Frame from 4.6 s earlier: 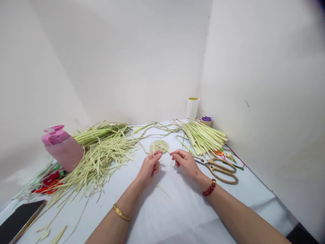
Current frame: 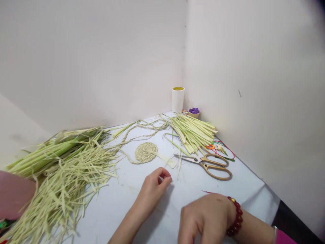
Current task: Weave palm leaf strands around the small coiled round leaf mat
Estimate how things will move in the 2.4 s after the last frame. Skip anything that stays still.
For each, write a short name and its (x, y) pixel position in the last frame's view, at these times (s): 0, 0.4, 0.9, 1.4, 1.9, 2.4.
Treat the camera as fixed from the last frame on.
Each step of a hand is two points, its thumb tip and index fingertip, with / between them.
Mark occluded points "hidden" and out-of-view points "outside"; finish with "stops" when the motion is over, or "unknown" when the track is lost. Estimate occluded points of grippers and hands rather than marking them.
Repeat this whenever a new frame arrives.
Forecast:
thin pale palm leaf strand: (173, 163) (180, 158) (177, 156) (166, 168) (159, 174) (158, 179)
left hand: (170, 180)/(170, 182) (176, 154)/(175, 150) (174, 148)/(175, 145) (167, 163)/(165, 162) (157, 171)/(158, 169) (157, 174)/(156, 174)
right hand: outside (182, 146)/(182, 151) (177, 148)/(177, 147) (165, 157)/(166, 157) (158, 166)/(157, 166) (158, 172)/(160, 171)

